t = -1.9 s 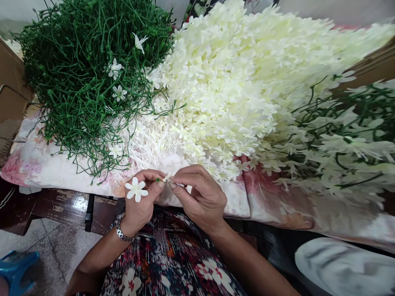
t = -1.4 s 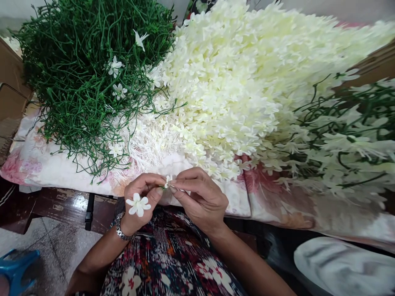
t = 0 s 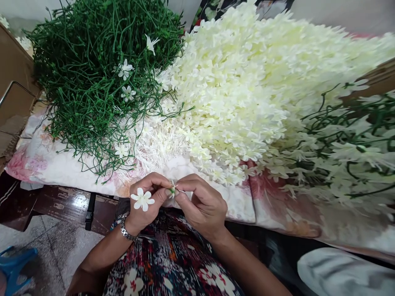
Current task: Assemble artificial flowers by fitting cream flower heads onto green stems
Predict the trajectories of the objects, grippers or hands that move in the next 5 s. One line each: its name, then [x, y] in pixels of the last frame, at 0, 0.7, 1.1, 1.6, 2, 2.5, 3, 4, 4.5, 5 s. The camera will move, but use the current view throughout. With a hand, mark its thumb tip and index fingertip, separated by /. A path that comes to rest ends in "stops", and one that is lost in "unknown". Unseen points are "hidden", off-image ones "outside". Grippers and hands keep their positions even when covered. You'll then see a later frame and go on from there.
green stem with cream flower: [143, 200] [138, 197] [133, 195] [145, 199] [153, 201] [160, 195] [163, 194] [157, 188] [154, 185] [150, 188]
small white flower piece with stamens: [173, 189] [170, 189] [168, 189] [181, 187] [179, 188] [176, 184] [175, 182] [174, 185] [178, 184] [179, 184]
right hand: [177, 192]/[175, 190] [160, 209]/[168, 170] [171, 194]/[166, 188] [185, 190]/[182, 189] [184, 188]/[180, 188] [183, 184]/[178, 188] [181, 183]/[178, 187] [180, 186]/[175, 184] [185, 186]/[180, 186] [184, 187]/[179, 182]

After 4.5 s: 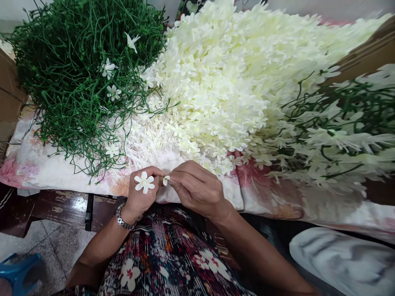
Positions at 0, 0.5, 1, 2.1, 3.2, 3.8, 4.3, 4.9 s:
green stem with cream flower: [145, 183] [141, 185] [137, 187] [151, 197] [154, 194] [143, 187] [150, 198] [143, 190]

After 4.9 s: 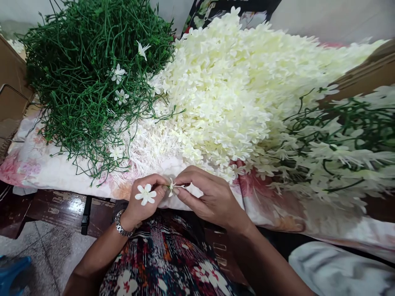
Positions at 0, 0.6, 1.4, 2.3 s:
green stem with cream flower: [146, 194] [141, 187] [145, 186] [142, 182]

